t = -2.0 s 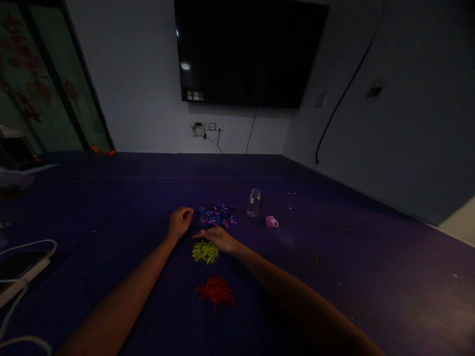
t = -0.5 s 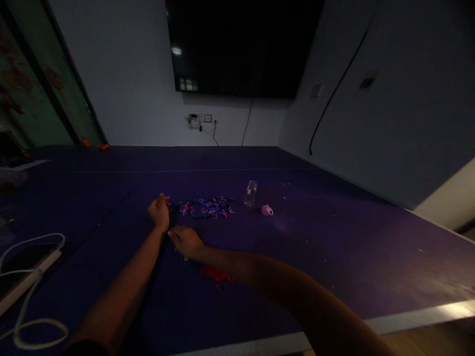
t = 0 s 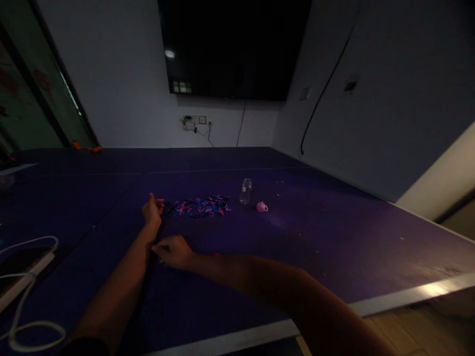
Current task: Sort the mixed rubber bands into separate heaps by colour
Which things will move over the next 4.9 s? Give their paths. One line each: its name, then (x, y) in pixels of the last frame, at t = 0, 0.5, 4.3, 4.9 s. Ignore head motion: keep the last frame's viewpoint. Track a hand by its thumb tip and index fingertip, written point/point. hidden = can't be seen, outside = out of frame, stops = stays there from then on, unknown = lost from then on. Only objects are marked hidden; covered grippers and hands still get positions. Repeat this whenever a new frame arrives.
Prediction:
heap of mixed blue, pink and black rubber bands: (197, 207) (198, 206) (213, 207) (203, 207)
left hand: (152, 192)/(161, 201) (151, 193)/(149, 205) (212, 208)/(221, 202) (182, 213)/(184, 213)
right hand: (151, 250)/(153, 261) (159, 250)/(155, 254) (217, 203)/(217, 203) (231, 212)/(222, 209)

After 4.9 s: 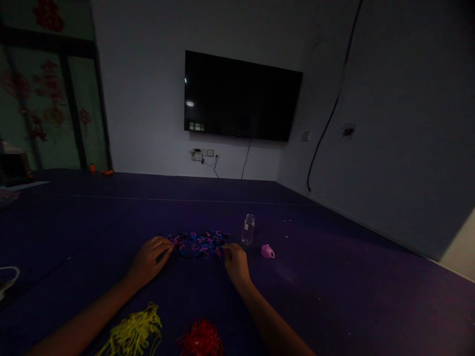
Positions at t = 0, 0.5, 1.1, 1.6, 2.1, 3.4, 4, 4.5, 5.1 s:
left hand: (170, 250)/(174, 251) (169, 255)/(170, 260) (175, 264)/(184, 258) (176, 267)/(184, 257) (175, 266)/(183, 254) (173, 263)/(180, 258) (175, 268)/(182, 268) stops
right hand: (229, 254)/(219, 249) (228, 258)/(217, 255) (225, 257)/(215, 256) (222, 262)/(210, 258) (218, 266)/(205, 263) (209, 272)/(200, 272) (207, 275)/(191, 274) (195, 268)/(182, 268) (197, 272)/(187, 270)

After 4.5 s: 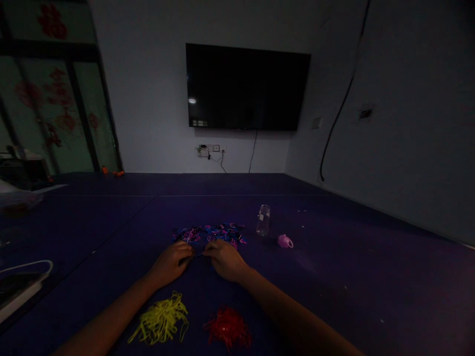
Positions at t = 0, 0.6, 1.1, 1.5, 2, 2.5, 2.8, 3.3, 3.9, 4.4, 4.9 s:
small bunch of blue rubber bands: (199, 254) (200, 253) (198, 253) hidden hidden hidden hidden hidden hidden (213, 269) (213, 269)
left hand: (190, 258)/(198, 260) (191, 259)/(198, 262) (191, 260)/(200, 262) (191, 255)/(199, 254) (194, 257)/(200, 243) (192, 254)/(202, 244) (191, 252)/(200, 242) (192, 254)/(200, 244) stops
right hand: (213, 259)/(199, 259) (215, 263)/(204, 261) (212, 261)/(199, 253) (207, 269)/(196, 265) (215, 261)/(206, 257) (213, 259)/(202, 250) (203, 271)/(196, 254) (205, 267)/(208, 270) (208, 261)/(211, 266) (240, 241)/(229, 238) (235, 246)/(228, 245)

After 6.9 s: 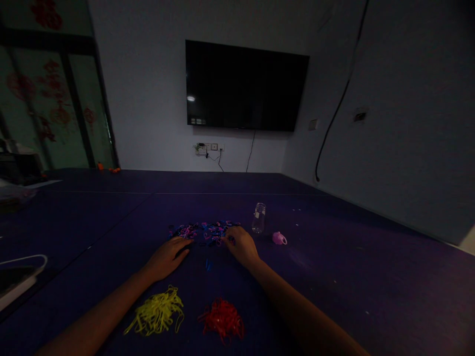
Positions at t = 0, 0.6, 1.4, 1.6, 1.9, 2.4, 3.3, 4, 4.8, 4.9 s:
right hand: (222, 240)/(224, 243) (209, 268)/(202, 260) (239, 225)/(234, 231) (236, 227)/(230, 226) (235, 228)/(233, 235) (233, 228)/(232, 237) (229, 233)/(230, 239) (229, 231)/(228, 240) (215, 241)/(212, 258) (221, 235)/(216, 252)

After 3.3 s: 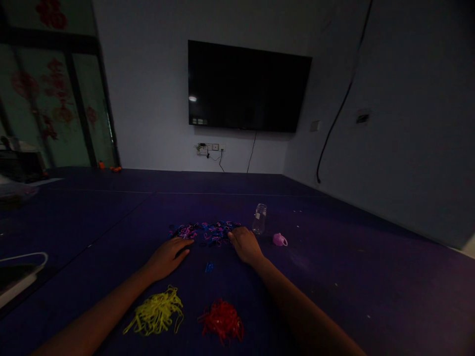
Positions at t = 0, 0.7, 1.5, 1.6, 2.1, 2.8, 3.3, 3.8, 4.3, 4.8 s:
right hand: (229, 234)/(230, 239) (229, 231)/(228, 240) (216, 241)/(212, 258) (221, 235)/(216, 252) (213, 244)/(213, 263) (227, 233)/(227, 241) (231, 229)/(229, 240) (229, 231)/(230, 243) (235, 225)/(228, 235) (214, 243)/(208, 265)

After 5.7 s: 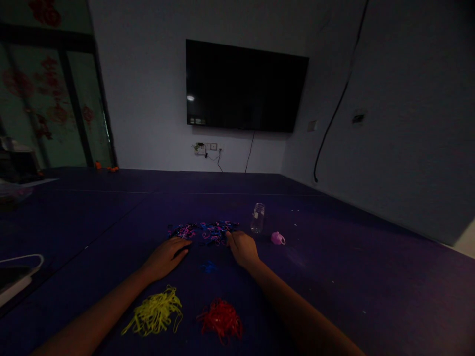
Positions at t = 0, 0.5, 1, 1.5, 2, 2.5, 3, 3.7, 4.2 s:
right hand: (227, 233)/(228, 246) (227, 234)/(226, 241) (212, 248)/(210, 265) (213, 244)/(208, 247) (219, 245)/(217, 251) (217, 244)/(214, 251) (214, 244)/(212, 249) (213, 246)/(211, 247) (210, 249)/(207, 249)

